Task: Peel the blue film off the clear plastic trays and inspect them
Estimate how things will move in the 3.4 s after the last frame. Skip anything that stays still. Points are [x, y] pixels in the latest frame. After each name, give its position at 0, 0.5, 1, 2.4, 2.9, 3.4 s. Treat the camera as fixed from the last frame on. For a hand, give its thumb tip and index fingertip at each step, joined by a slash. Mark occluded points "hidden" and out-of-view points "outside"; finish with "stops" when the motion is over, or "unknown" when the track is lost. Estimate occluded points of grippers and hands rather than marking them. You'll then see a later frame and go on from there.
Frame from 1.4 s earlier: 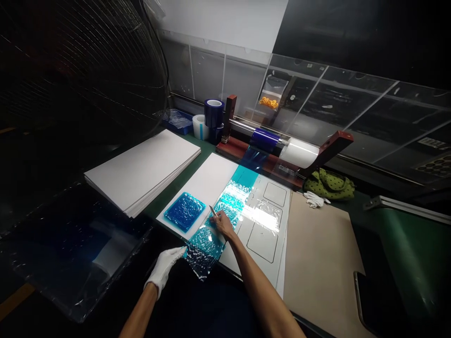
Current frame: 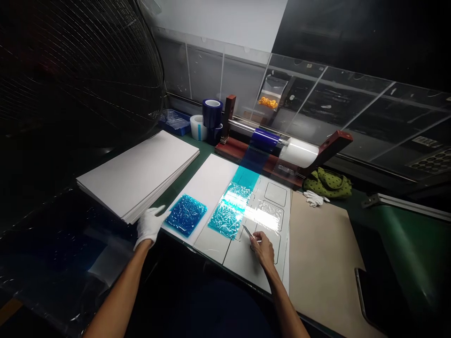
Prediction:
small metal craft knife: [249, 233] [240, 240] [246, 234] [236, 213] [241, 217] [253, 228]
clear plastic tray with blue film: [226, 220] [226, 220] [223, 218] [183, 214] stops
left hand: [171, 212]/[166, 207] [214, 235]/[217, 237] [214, 224]/[209, 229] [169, 218]/[168, 217] [175, 218]/[174, 217] [184, 217]/[180, 228]
right hand: [252, 237]/[252, 237] [243, 243]/[244, 246] [249, 237]/[249, 239] [241, 216]/[240, 217] [246, 221]/[245, 223] [259, 232]/[257, 236]

